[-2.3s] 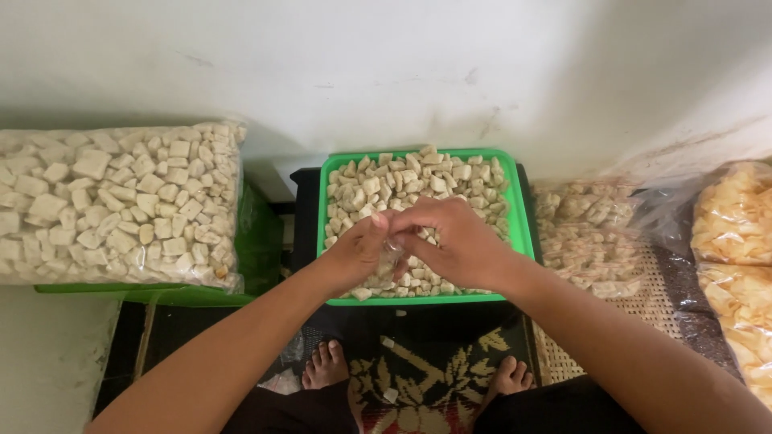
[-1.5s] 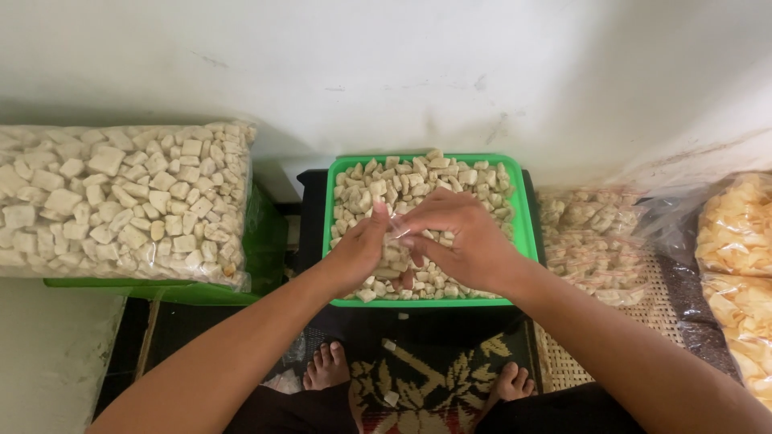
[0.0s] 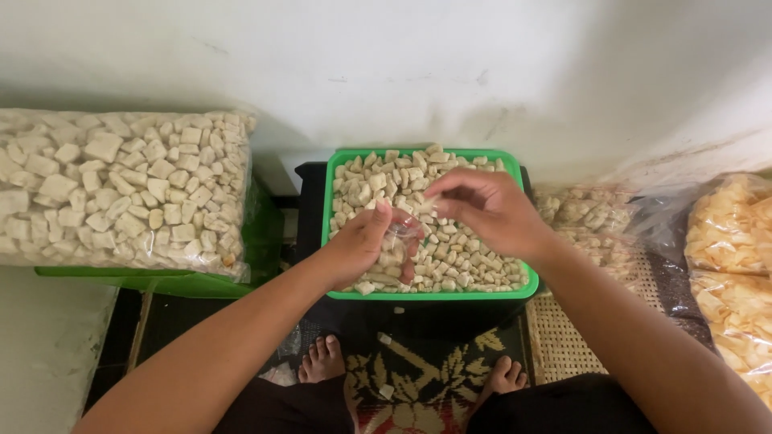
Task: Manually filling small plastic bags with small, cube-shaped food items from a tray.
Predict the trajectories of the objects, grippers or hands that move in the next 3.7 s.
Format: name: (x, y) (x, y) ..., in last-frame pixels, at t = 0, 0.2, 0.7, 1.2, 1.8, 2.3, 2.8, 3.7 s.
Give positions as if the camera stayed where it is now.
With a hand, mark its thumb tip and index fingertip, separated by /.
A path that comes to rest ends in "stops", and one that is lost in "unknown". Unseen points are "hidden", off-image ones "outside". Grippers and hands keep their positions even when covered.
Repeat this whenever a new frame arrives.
small clear plastic bag: (393, 251) (396, 253) (395, 258) (411, 240) (416, 229) (416, 229) (496, 211) (566, 323)
beige food cube: (426, 205) (411, 230) hidden hidden hidden hidden hidden hidden
left hand: (381, 192)/(419, 238) (389, 199)/(420, 236) (402, 200)/(425, 258) (408, 214)/(419, 232) (408, 214)/(411, 212) (409, 220)/(403, 218) (486, 198)/(476, 204) (524, 205)/(516, 207)
right hand: (434, 207)/(424, 199) (420, 222)/(410, 213) (413, 238)/(405, 246) (427, 229)/(424, 224) (435, 218)/(431, 207) (436, 218)/(436, 218) (475, 237)/(510, 185) (557, 325)/(572, 323)

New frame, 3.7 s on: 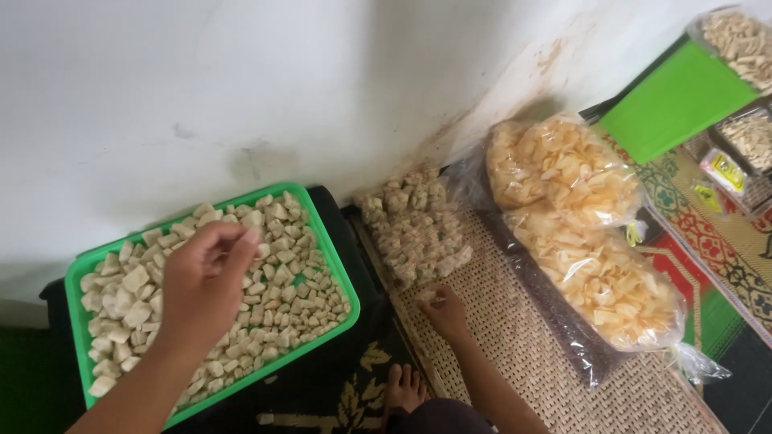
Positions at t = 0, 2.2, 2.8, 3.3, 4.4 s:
small clear plastic bag: (427, 293) outside stops
left hand: (255, 236)/(257, 238) outside outside outside outside
right hand: (420, 300)/(435, 289) outside outside outside outside

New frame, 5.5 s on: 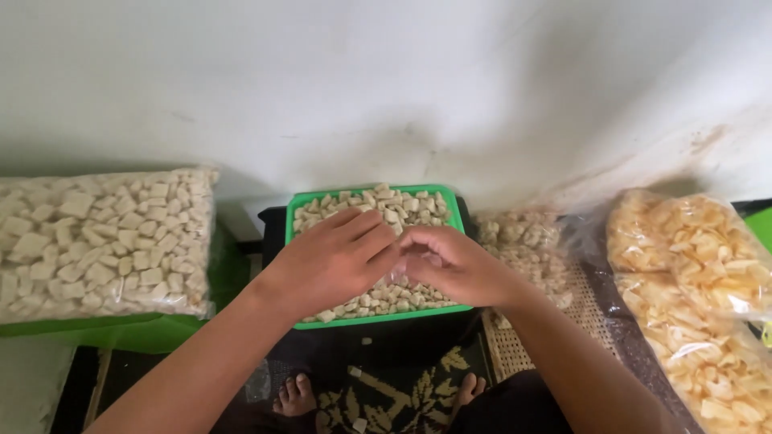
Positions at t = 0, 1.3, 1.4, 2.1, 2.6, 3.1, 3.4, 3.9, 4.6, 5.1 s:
small clear plastic bag: (407, 264) (393, 255) (392, 253) (349, 236) (344, 235) (342, 235) (347, 236) (340, 235) (340, 237) (346, 235)
left hand: (383, 246)/(381, 247) (408, 282)/(408, 211) (402, 286)/(406, 215) (379, 254)/(366, 235) (375, 253)/(362, 230) (371, 255)/(361, 231) stops
right hand: (399, 264)/(396, 267) (401, 280)/(398, 280) (394, 293)/(388, 279) (408, 270)/(400, 259) (389, 277)/(379, 265) (381, 268)/(368, 259) (380, 223)/(373, 212) (373, 233)/(369, 230) (366, 283)/(355, 273) (378, 214)/(368, 206)

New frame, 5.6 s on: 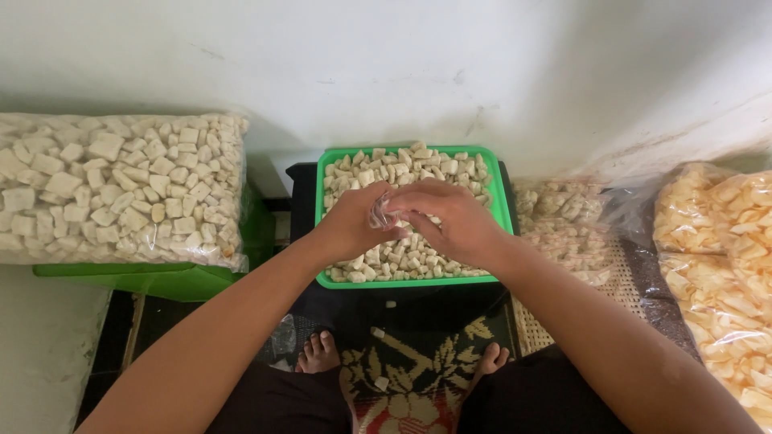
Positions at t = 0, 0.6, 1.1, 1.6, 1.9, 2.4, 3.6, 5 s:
right hand: (407, 211)/(384, 206) (407, 254)/(401, 240) (405, 265)/(406, 260) (420, 195)/(418, 187) (413, 196)/(402, 186) (408, 255)/(410, 243) (420, 195)/(413, 190) (410, 203)/(399, 192)

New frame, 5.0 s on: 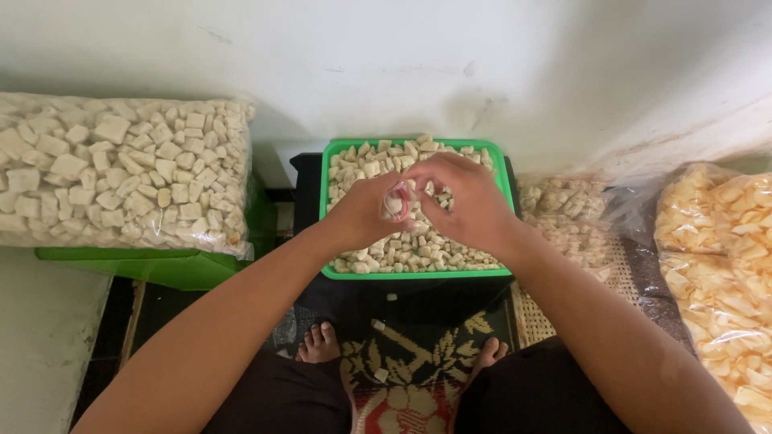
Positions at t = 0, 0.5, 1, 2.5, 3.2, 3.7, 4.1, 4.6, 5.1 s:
small clear plastic bag: (396, 204) (393, 204) (393, 204) (388, 197) (399, 203) (401, 196) (417, 198) (419, 198) (410, 202)
left hand: (415, 230)/(411, 197) (417, 230)/(410, 202) (414, 230)/(407, 201) (409, 218)/(399, 187) (411, 223)/(401, 193) (420, 222)/(401, 182) (409, 170)/(413, 180) (411, 166)/(419, 168) (398, 150)/(425, 176)
right hand: (422, 192)/(411, 181) (415, 257)/(421, 247) (419, 218)/(419, 219) (396, 253)/(394, 248) (416, 201)/(414, 191) (413, 191)/(406, 192) (438, 181)/(430, 172) (434, 183)/(428, 172) (423, 192)/(415, 189)

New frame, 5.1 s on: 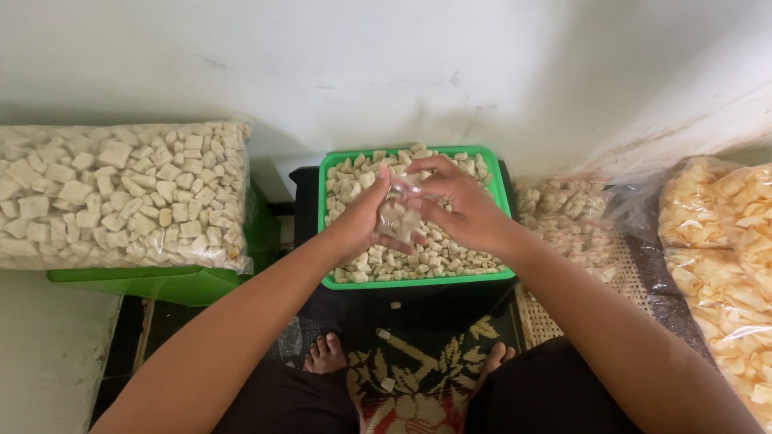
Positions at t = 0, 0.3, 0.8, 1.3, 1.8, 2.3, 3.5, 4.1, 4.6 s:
small clear plastic bag: (399, 212) (395, 233) (379, 216) (383, 222) (386, 224) (393, 234) (380, 220) (388, 231) (383, 236)
left hand: (384, 163)/(414, 185) (401, 172)/(410, 226) (363, 166)/(402, 207) (368, 169)/(403, 210) (376, 172)/(409, 222) (396, 181)/(410, 212) (366, 168)/(418, 213) (382, 178)/(410, 211) (378, 176)/(412, 206)
right hand: (411, 202)/(404, 200) (402, 221)/(384, 223) (420, 208)/(411, 201) (392, 254)/(401, 247) (421, 178)/(423, 163) (401, 208)/(397, 216) (425, 243)/(413, 232) (404, 205)/(404, 200) (393, 221)/(386, 214)

